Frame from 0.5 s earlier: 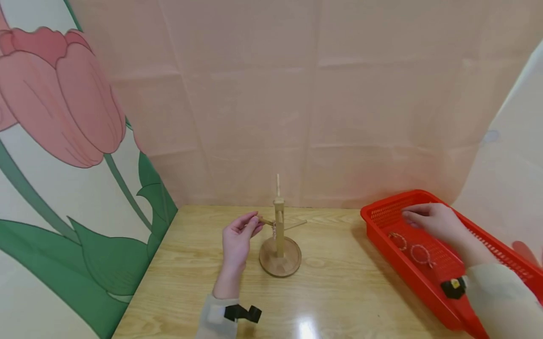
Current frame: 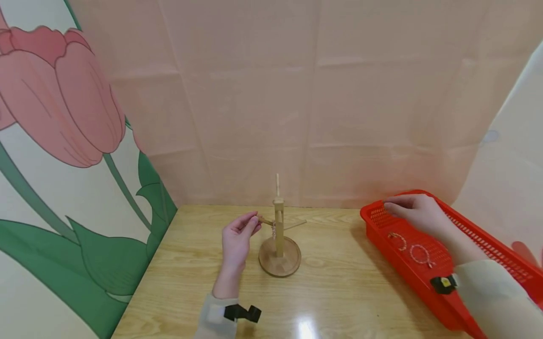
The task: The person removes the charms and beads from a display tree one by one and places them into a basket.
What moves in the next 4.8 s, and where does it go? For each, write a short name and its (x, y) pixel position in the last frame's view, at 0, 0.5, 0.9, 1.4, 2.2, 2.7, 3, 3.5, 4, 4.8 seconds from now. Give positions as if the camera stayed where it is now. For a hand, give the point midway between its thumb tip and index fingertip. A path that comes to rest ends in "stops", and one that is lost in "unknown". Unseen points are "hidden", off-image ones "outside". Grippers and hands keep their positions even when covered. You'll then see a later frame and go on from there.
right hand: (394, 205) (350, 202) (313, 204) (293, 206) stops

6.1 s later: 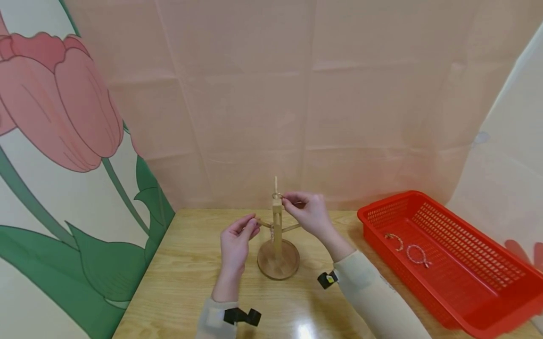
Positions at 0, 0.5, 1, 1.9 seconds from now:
red charm keyring: (277, 197) (276, 195) (276, 192) (277, 186)
right hand: (292, 200) (291, 198) (291, 194) (290, 185)

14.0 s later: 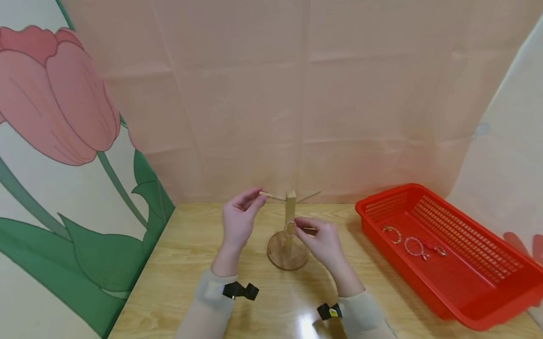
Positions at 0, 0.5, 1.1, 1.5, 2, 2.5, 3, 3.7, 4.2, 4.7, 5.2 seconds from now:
pale beaded bracelet: (290, 233) (289, 232) (289, 232) (289, 233) (290, 234) (291, 236) (292, 237) (299, 241) (304, 239) (309, 229) (335, 213)
right hand: (304, 225) (303, 224) (303, 224) (304, 225) (305, 228) (306, 230) (308, 231) (313, 235) (318, 233) (322, 222) (347, 206)

